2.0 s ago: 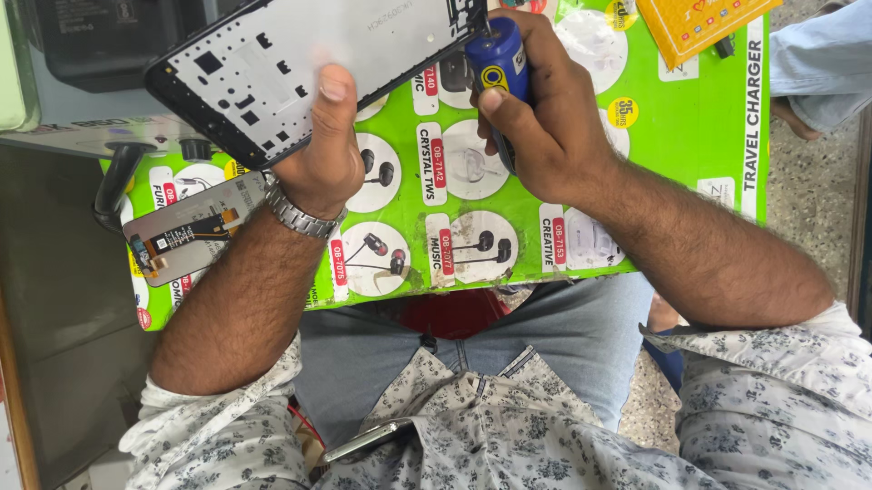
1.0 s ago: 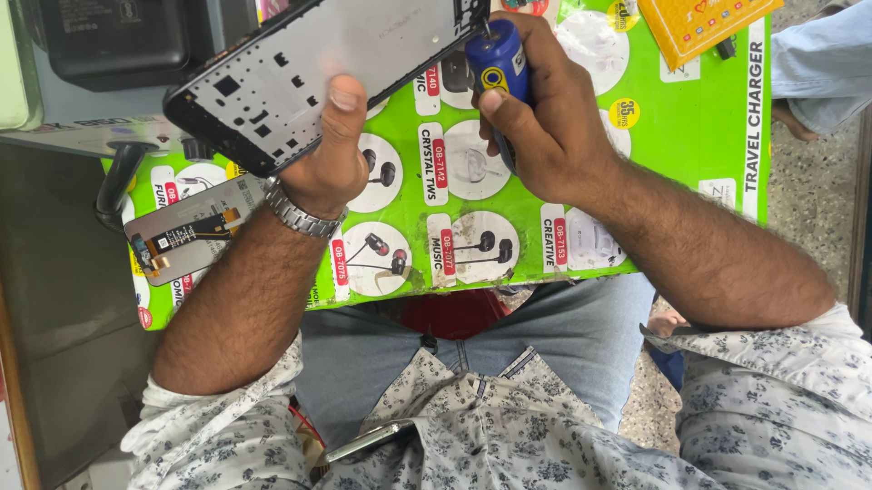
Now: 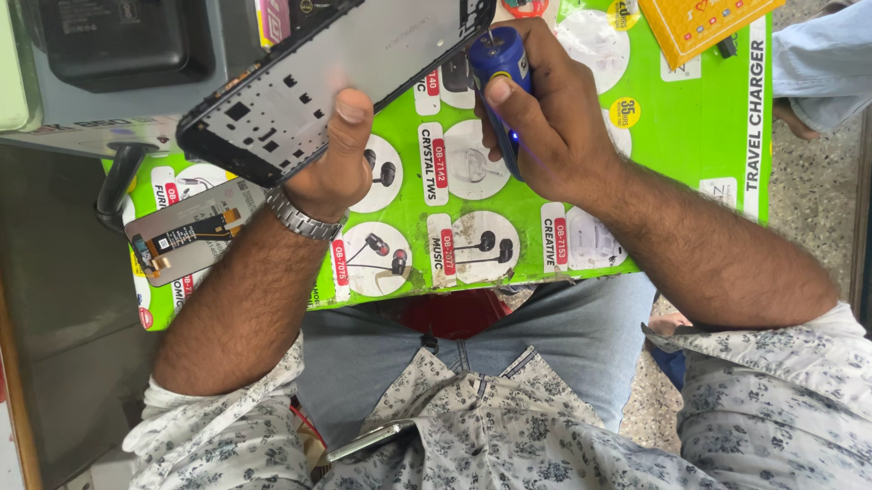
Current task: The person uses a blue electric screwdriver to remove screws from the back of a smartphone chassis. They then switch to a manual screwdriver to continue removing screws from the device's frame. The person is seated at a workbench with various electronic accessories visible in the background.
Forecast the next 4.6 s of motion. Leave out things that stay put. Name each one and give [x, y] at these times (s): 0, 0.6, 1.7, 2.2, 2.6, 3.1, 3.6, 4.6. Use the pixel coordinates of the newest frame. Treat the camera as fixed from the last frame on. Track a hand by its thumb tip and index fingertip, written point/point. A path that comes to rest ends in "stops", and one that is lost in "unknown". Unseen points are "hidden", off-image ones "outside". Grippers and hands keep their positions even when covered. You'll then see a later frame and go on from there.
black and silver smartphone chassis: [343, 71] [344, 74] [346, 69] [347, 69] [348, 72] [348, 71] [370, 82] [384, 89]
left hand: [360, 100]/[353, 47] [360, 101]/[354, 51] [363, 102]/[352, 49] [363, 102]/[353, 52] [364, 101]/[356, 51] [362, 104]/[354, 56] [382, 115]/[368, 53] [396, 121]/[390, 67]

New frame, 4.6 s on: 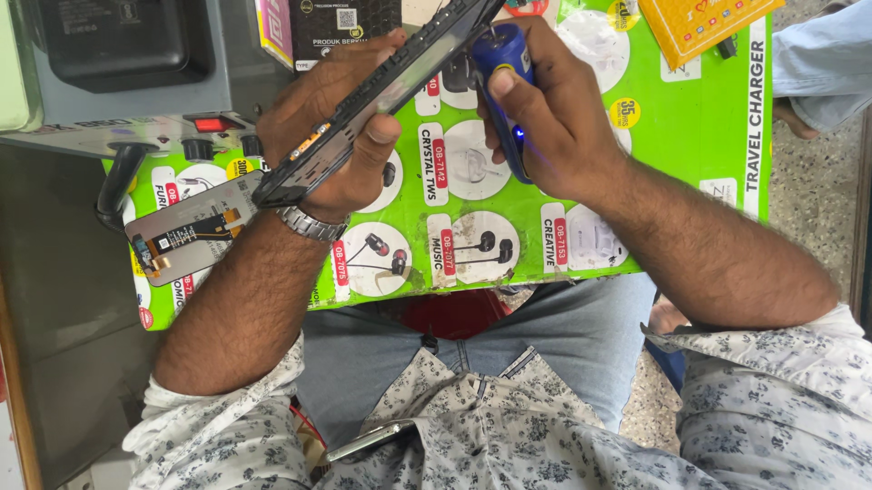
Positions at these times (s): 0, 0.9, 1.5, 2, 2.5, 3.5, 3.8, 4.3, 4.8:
black and silver smartphone chassis: [384, 90] [391, 97] [397, 97] [404, 100] [417, 102] [429, 105] [431, 104] stops
blue electric screwdriver: [507, 95] [496, 108] [494, 110] [498, 104] [489, 117] [500, 103] [497, 111] [496, 106] [484, 129]
left hand: [397, 121]/[390, 67] [402, 122]/[396, 68] [408, 121]/[406, 70] [413, 127]/[410, 74] [424, 124]/[420, 69] [432, 113]/[424, 65] [431, 116]/[427, 64] [427, 119]/[426, 66] [429, 122]/[427, 71]
right hand: [499, 75]/[486, 66] [489, 92]/[472, 78] [485, 97]/[469, 77] [488, 83]/[473, 76] [478, 103]/[463, 74] [485, 70]/[473, 66] [484, 87]/[473, 81] [484, 77]/[468, 61] [477, 115]/[459, 89]

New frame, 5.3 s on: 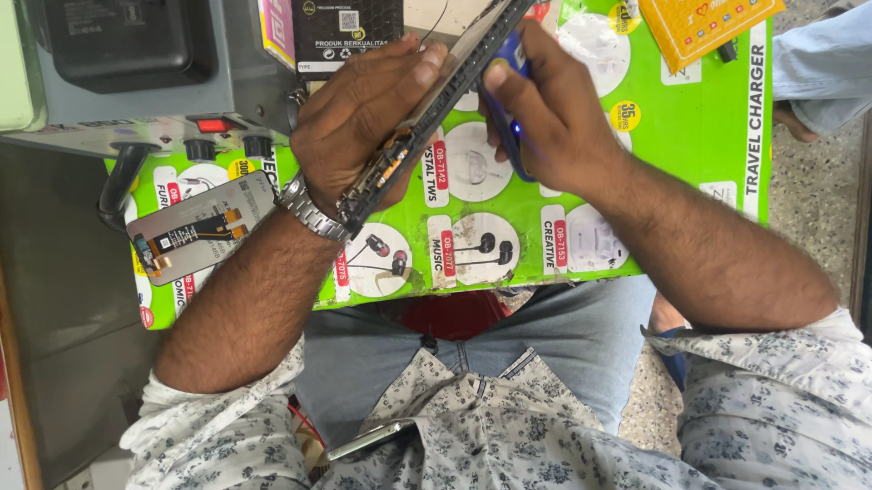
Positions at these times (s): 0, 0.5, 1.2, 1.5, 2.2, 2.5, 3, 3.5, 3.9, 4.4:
black and silver smartphone chassis: [437, 106] [439, 104] [440, 102] [440, 101] [446, 97] [452, 96] [442, 96] [446, 99] [446, 96] [450, 93]
blue electric screwdriver: [505, 98] [488, 121] [499, 102] [502, 103] [483, 134] [475, 149] [499, 113] [505, 100] [504, 100] [479, 140]
left hand: [438, 115]/[431, 64] [433, 106]/[432, 60] [433, 135]/[434, 65] [431, 135]/[432, 61] [434, 136]/[436, 63] [437, 125]/[438, 66] [438, 133]/[436, 59] [445, 128]/[436, 64] [454, 119]/[441, 61] [439, 125]/[436, 69]
right hand: [493, 66]/[481, 64] [473, 100]/[461, 85] [487, 73]/[471, 65] [487, 69]/[471, 67] [468, 118]/[454, 108] [462, 139]/[446, 119] [487, 86]/[469, 76] [493, 68]/[474, 56] [488, 62]/[472, 65] [463, 134]/[450, 119]

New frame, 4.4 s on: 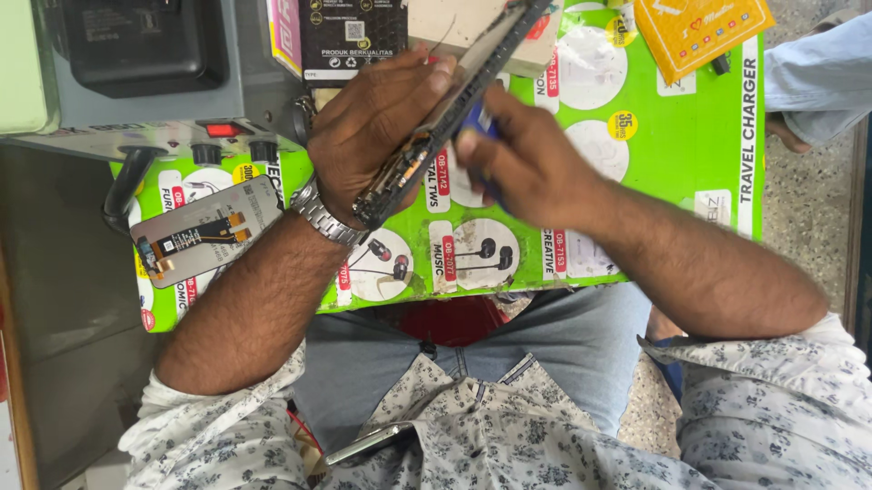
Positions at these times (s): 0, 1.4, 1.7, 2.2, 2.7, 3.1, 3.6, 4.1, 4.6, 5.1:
black and silver smartphone chassis: [455, 99] [448, 91] [444, 85] [450, 88] [458, 99] [456, 99] [464, 98] [470, 96] [470, 95] [445, 90]
blue electric screwdriver: [481, 146] [488, 120] [486, 119] [484, 125] [475, 146] [484, 130] [476, 146] [468, 158] [491, 129] [514, 88]
left hand: [444, 131]/[442, 76] [441, 112]/[439, 67] [440, 115]/[438, 65] [438, 114]/[439, 68] [446, 117]/[448, 74] [446, 122]/[444, 72] [451, 130]/[448, 72] [463, 151]/[451, 81] [454, 128]/[454, 75] [441, 121]/[436, 67]
right hand: [466, 140]/[453, 125] [479, 109]/[470, 95] [477, 110]/[465, 90] [473, 117]/[461, 97] [461, 146]/[451, 110] [472, 123]/[463, 107] [460, 148]/[453, 120] [455, 168]/[445, 132] [474, 122]/[461, 86] [501, 61]/[491, 53]

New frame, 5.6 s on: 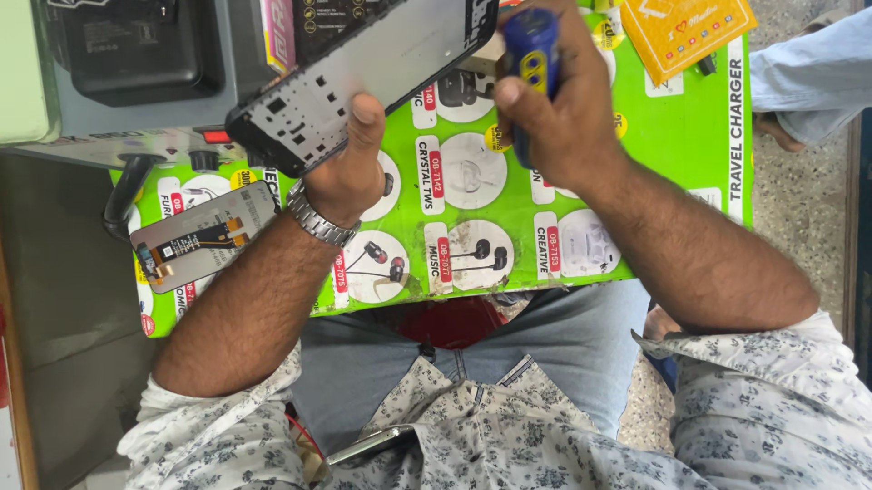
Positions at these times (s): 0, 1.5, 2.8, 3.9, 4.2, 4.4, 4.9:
black and silver smartphone chassis: [371, 68] [388, 49] [415, 73] [430, 91] stops
blue electric screwdriver: [530, 84] [555, 66] [464, 131] [457, 141] [458, 137] [459, 138] [467, 122]
left hand: [372, 109]/[367, 69] [380, 74]/[374, 46] [410, 98]/[401, 68] [428, 113]/[418, 70] [426, 115]/[416, 72] [426, 114]/[417, 73] [423, 107]/[414, 69]
right hand: [500, 83]/[509, 39] [576, 11]/[550, 36] [460, 139]/[439, 91] [453, 154]/[440, 119] [455, 146]/[439, 104] [453, 149]/[438, 106] [462, 134]/[449, 91]

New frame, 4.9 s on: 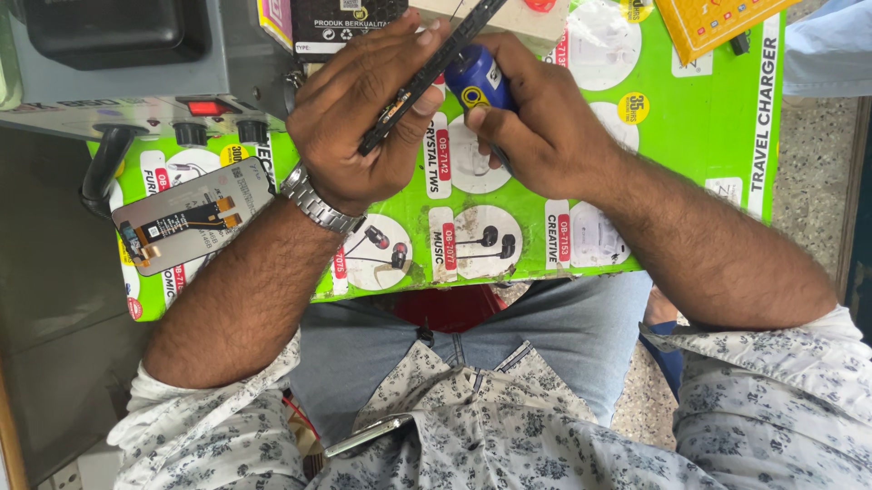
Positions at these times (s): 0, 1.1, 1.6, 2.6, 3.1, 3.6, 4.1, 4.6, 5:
black and silver smartphone chassis: [444, 57] [443, 55] [445, 54] [442, 53] [441, 51] [435, 37] [402, 17] [436, 32] [392, 75]
blue electric screwdriver: [482, 99] [491, 84] [501, 74] [545, 41] [549, 37] [537, 42] [582, 25] [595, 39] [544, 80]
left hand: [439, 82]/[430, 38] [438, 85]/[429, 37] [439, 86]/[431, 35] [432, 85]/[427, 37] [431, 86]/[425, 41] [417, 77]/[412, 41] [351, 54]/[336, 33] [297, 110]/[378, 22] [447, 157]/[426, 37]
right hand: [476, 112]/[463, 63] [493, 96]/[472, 50] [498, 82]/[480, 38] [538, 26]/[524, 15] [546, 20]/[528, 12] [534, 38]/[527, 17] outside/[560, 19] outside/[579, 0] [502, 77]/[512, 9]

